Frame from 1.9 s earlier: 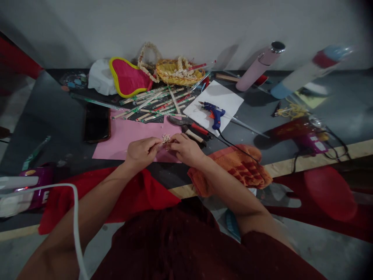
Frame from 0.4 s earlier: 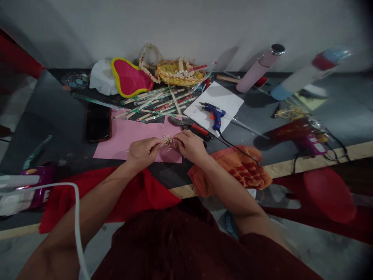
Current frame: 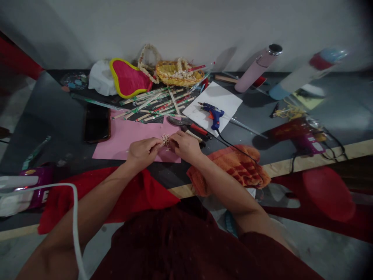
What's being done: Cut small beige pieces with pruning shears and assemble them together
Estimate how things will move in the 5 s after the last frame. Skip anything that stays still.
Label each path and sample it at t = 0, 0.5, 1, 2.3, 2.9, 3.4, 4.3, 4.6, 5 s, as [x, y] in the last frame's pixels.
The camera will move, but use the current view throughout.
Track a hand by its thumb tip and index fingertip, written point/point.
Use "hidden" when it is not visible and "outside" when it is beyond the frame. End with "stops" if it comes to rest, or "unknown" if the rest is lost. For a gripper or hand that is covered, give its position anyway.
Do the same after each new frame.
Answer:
short beige stick: [162, 143] [163, 142] [163, 141] [164, 145] [164, 144] [164, 146] [161, 143] [155, 136] [156, 136]
left hand: [159, 145]/[163, 143] [161, 143]/[164, 139] [162, 143]/[164, 140] [165, 147]/[167, 149] [164, 146]/[162, 145] [163, 147]/[164, 146] [161, 145]/[161, 144] [156, 138]/[156, 138] [156, 138]/[156, 140]
right hand: [171, 141]/[170, 141] [167, 140]/[167, 141] [166, 142]/[166, 142] [166, 148]/[166, 147] [166, 146]/[166, 147] [166, 148]/[166, 148] [171, 144]/[167, 144] [188, 130]/[188, 129] [185, 134]/[189, 134]

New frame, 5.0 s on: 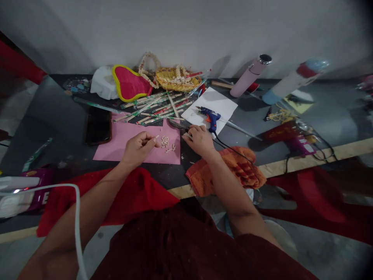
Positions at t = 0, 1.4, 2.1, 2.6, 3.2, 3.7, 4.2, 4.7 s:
pruning shears: [184, 127] [176, 131] [170, 137] [170, 140] [170, 143] [171, 140] [174, 139] [173, 137]
short beige stick: [156, 138] [150, 132] [152, 138] [153, 139] [153, 145] [151, 139] [157, 143] [156, 139]
left hand: [156, 140]/[156, 141] [150, 133]/[152, 134] [156, 139]/[158, 142] [158, 141]/[159, 145] [159, 146]/[158, 150] [157, 141]/[157, 147] [159, 144]/[161, 149] [159, 142]/[161, 142]
right hand: [184, 137]/[187, 136] [181, 143]/[177, 135] [179, 148]/[172, 140] [176, 147]/[170, 131] [172, 151]/[169, 132] [177, 146]/[171, 134] [181, 147]/[173, 129] [178, 145]/[173, 133]

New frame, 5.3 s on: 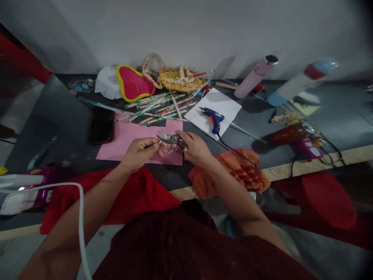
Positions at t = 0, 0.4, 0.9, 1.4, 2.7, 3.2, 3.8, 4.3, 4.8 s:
pruning shears: [177, 140] [175, 138] [176, 142] [175, 138] [176, 141] [183, 129] [184, 132] stops
short beige stick: [159, 142] [158, 139] [162, 147] [158, 139] [159, 146] [158, 138] [165, 150] [167, 150] [162, 144]
left hand: [162, 144]/[164, 146] [160, 143]/[163, 145] [163, 150]/[162, 156] [159, 142]/[162, 143] [163, 147]/[162, 153] [158, 143]/[158, 148] [166, 151]/[165, 152] [165, 151]/[167, 150] [161, 144]/[163, 144]
right hand: [182, 146]/[176, 132] [181, 146]/[176, 132] [181, 148]/[174, 133] [182, 146]/[176, 131] [180, 148]/[174, 135] [182, 140]/[186, 123] [173, 145]/[173, 154] [172, 148]/[173, 157] [179, 144]/[177, 153]

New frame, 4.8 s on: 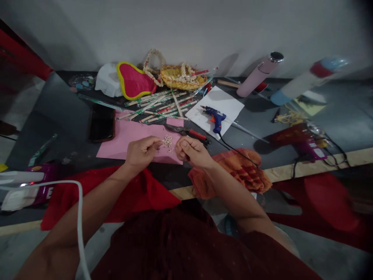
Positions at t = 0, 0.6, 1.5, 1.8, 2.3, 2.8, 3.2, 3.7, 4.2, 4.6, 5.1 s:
short beige stick: [162, 143] [163, 141] [166, 146] [167, 148] [167, 148] [169, 148] [168, 147] [166, 142] stops
right hand: [179, 143]/[178, 152] [182, 141]/[175, 139] [174, 145]/[171, 142] [170, 150]/[170, 150] [175, 148]/[172, 146] [175, 151]/[170, 151] [173, 150]/[172, 150] [180, 139]/[188, 147] [177, 142]/[177, 132] [179, 136]/[184, 145] [186, 135]/[185, 126]

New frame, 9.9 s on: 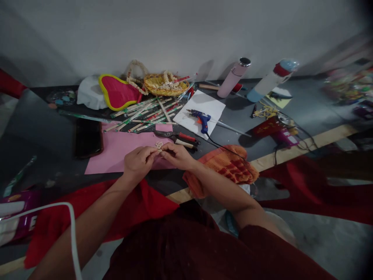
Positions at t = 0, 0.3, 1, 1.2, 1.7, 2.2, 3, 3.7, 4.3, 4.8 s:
pruning shears: [175, 137] [175, 137] [175, 137] [175, 137] [175, 137] [175, 136] [185, 121] [178, 137] [164, 142] [162, 143]
short beige stick: [159, 151] [159, 151] [159, 152] [159, 151] [153, 148] [156, 147] [151, 145] [141, 141] stops
left hand: [156, 152]/[157, 151] [157, 152]/[157, 151] [157, 153]/[157, 151] [157, 152]/[157, 151] [152, 149]/[152, 147] [154, 151]/[154, 149] [149, 149]/[150, 146] [141, 141]/[141, 140] [143, 142]/[143, 142] [147, 145]/[148, 147]
right hand: [162, 154]/[160, 154] [162, 153]/[160, 154] [162, 154]/[160, 154] [162, 154]/[160, 154] [167, 151]/[163, 149] [177, 139]/[173, 137] [183, 133]/[186, 133] [177, 149]/[173, 147] [176, 152]/[166, 145] [174, 154]/[165, 147]

